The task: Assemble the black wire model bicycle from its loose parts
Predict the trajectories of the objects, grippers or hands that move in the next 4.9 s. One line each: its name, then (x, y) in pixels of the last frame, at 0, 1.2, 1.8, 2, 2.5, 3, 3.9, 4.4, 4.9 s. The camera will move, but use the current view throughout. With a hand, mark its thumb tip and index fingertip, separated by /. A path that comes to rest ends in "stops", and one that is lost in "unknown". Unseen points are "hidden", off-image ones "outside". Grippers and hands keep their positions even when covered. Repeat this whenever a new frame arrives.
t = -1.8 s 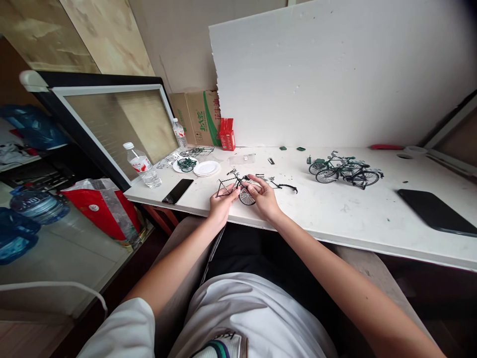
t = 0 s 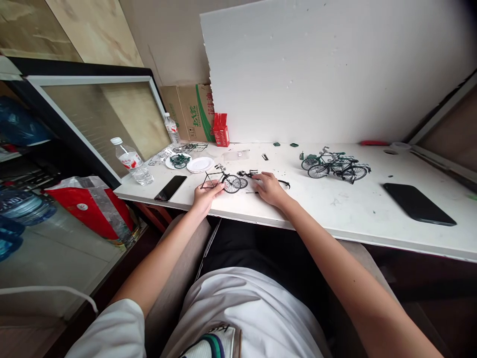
black wire model bicycle frame with front wheel: (221, 178) (221, 177) (216, 175) (215, 175) (215, 175) (213, 173) (217, 175) (228, 177) (231, 183)
left hand: (223, 185)/(217, 182) (222, 184)/(216, 182) (218, 182)/(212, 180) (217, 182)/(211, 179) (217, 182)/(212, 179) (214, 181)/(209, 179) (219, 182)/(213, 180) (233, 184)/(225, 182) (233, 187)/(227, 185)
right hand: (256, 186)/(250, 178) (267, 178)/(258, 177) (258, 185)/(253, 185) (249, 193)/(247, 177) (245, 191)/(248, 177) (227, 190)/(229, 185) (227, 213)/(224, 213) (240, 189)/(238, 190) (242, 187)/(243, 187)

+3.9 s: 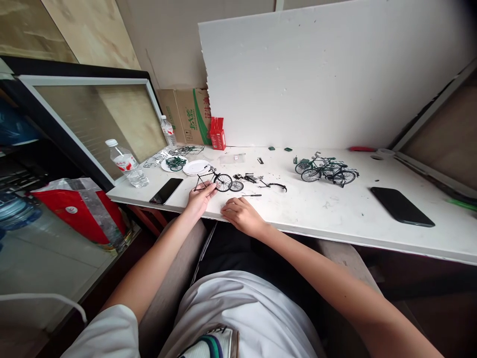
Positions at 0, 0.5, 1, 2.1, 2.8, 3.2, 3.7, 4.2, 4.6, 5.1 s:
black wire model bicycle frame with front wheel: (213, 178) (225, 180) (227, 185) stops
left hand: (215, 185)/(209, 183) (229, 187)/(221, 185) (229, 190)/(223, 188) (232, 200)/(226, 188) (233, 200)/(227, 189) (233, 200)/(226, 189) (233, 198)/(226, 189) (230, 195)/(224, 187) stops
right hand: (224, 216)/(221, 216) (236, 192)/(235, 193) (238, 190)/(239, 190) (237, 192)/(238, 193) (236, 192)/(238, 193) (236, 192)/(238, 193) (236, 191)/(238, 193) (234, 196)/(237, 190) (236, 195)/(242, 182) (235, 196)/(241, 182)

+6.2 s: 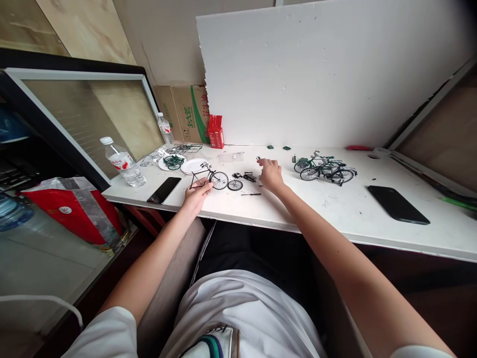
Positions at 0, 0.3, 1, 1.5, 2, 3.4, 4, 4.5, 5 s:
right hand: (263, 173)/(257, 163) (264, 161)/(262, 166) (253, 173)/(248, 171) (270, 165)/(265, 164) (271, 171)/(266, 162) (261, 173)/(253, 168) (253, 178)/(243, 165) (254, 176)/(245, 175) (251, 178)/(242, 176)

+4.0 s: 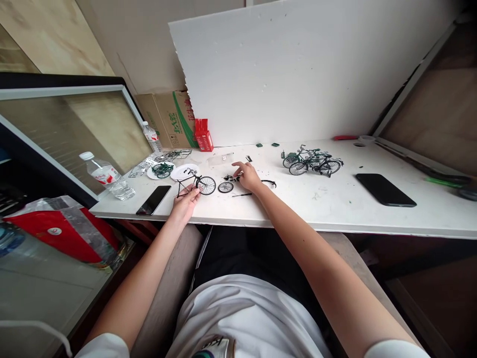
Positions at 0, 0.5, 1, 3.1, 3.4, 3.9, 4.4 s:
right hand: (243, 179)/(232, 167) (244, 177)/(235, 177) (242, 179)/(232, 178) (240, 172)/(238, 173) (251, 173)/(246, 173) (248, 177)/(247, 181) (244, 168)/(245, 171)

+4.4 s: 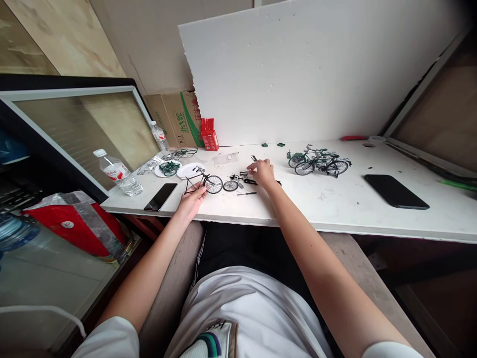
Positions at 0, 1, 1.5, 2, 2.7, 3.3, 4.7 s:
black wire model bicycle frame with front wheel: (203, 180) (204, 180) (204, 180) (204, 180) (205, 180) (206, 181) (229, 181)
left hand: (205, 188)/(200, 183) (205, 188)/(199, 183) (205, 189)/(200, 183) (205, 188)/(200, 183) (205, 188)/(201, 184) (209, 188)/(203, 184) (234, 188)/(227, 184)
right hand: (249, 167)/(249, 170) (254, 176)/(249, 174) (252, 176)/(247, 174) (255, 175)/(251, 171) (247, 177)/(248, 180) (246, 169)/(246, 172) (244, 182)/(243, 183)

